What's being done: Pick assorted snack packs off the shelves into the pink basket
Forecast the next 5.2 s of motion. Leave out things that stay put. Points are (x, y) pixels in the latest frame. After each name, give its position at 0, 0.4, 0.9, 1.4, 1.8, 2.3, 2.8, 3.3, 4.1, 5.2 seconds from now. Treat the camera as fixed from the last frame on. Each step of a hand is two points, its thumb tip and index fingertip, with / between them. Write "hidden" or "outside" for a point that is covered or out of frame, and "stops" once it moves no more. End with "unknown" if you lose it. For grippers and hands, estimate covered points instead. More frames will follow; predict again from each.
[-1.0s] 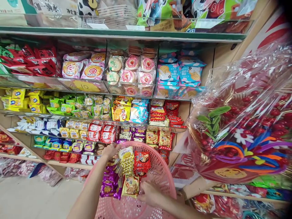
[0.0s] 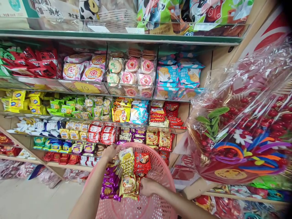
gold and red snack packs: (165, 140) (165, 140) (165, 140) (165, 140) (165, 140) (166, 139) (166, 139) (165, 139) (128, 186) (124, 186)
right hand: (141, 194)/(140, 192) (140, 194)/(138, 193) (139, 195)/(138, 193) (145, 182)/(143, 183) (157, 141)/(154, 135) (157, 140)/(152, 132) (156, 139)/(152, 135) (158, 143)/(153, 138) (128, 188)/(129, 177) (126, 201)/(121, 169)

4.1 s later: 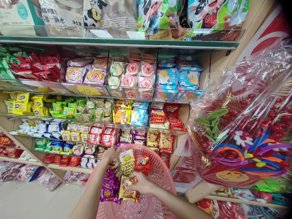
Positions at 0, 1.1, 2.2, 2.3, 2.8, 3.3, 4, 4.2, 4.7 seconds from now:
gold and red snack packs: (166, 142) (166, 142) (166, 142) (166, 142) (166, 142) (166, 142) (165, 136) stops
right hand: (129, 191)/(130, 179) (126, 204)/(121, 171) (126, 200)/(123, 170) (127, 199)/(123, 169) (127, 201)/(121, 171) (121, 200)/(121, 171) (161, 135)/(168, 134) stops

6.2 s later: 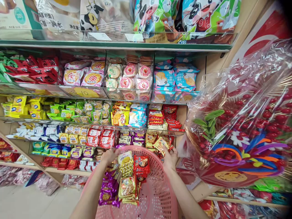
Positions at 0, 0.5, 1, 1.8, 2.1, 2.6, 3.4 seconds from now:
gold and red snack packs: (162, 145) (130, 181) (126, 185) stops
right hand: (165, 145)/(171, 145) (133, 178)/(138, 168) (129, 182)/(134, 175) (130, 194)/(134, 173) (131, 199)/(132, 176) (133, 199)/(134, 175) (162, 151)/(162, 144)

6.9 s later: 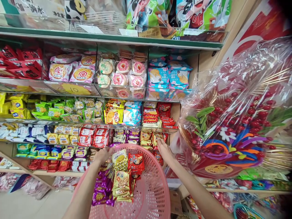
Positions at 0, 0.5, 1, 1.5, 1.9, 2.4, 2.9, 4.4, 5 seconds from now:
gold and red snack packs: (159, 139) (158, 140) (158, 139) (158, 139) (128, 163) (128, 172) (121, 177) stops
right hand: (159, 146)/(155, 142) (158, 142)/(156, 134) (159, 144)/(155, 135) (158, 143)/(156, 138) (129, 166)/(130, 161) (125, 170)/(127, 163) (117, 175)/(119, 167) (159, 138)/(154, 133) (161, 138)/(156, 134)

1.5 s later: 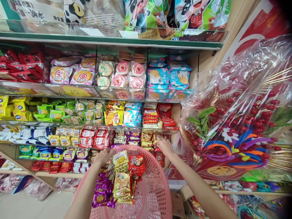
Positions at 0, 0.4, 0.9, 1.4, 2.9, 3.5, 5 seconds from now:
gold and red snack packs: (159, 141) (129, 164) (128, 174) (122, 179) (122, 176) (122, 177) hidden
gold and red snack packs: hidden (159, 139) (159, 139) (159, 139) (157, 138) (158, 139) (124, 173)
right hand: (159, 144)/(157, 139) (130, 168)/(130, 162) (126, 172)/(128, 165) (118, 177)/(120, 169) (160, 139)/(155, 134) (162, 139)/(157, 135) (124, 175)/(125, 164)

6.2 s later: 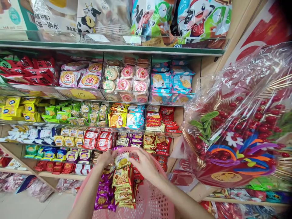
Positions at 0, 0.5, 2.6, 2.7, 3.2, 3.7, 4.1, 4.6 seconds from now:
red and white snack packs: (153, 120) (153, 120) hidden (154, 119) (158, 152) (163, 145) stops
right hand: (131, 158)/(131, 153) (156, 114)/(165, 114) unknown

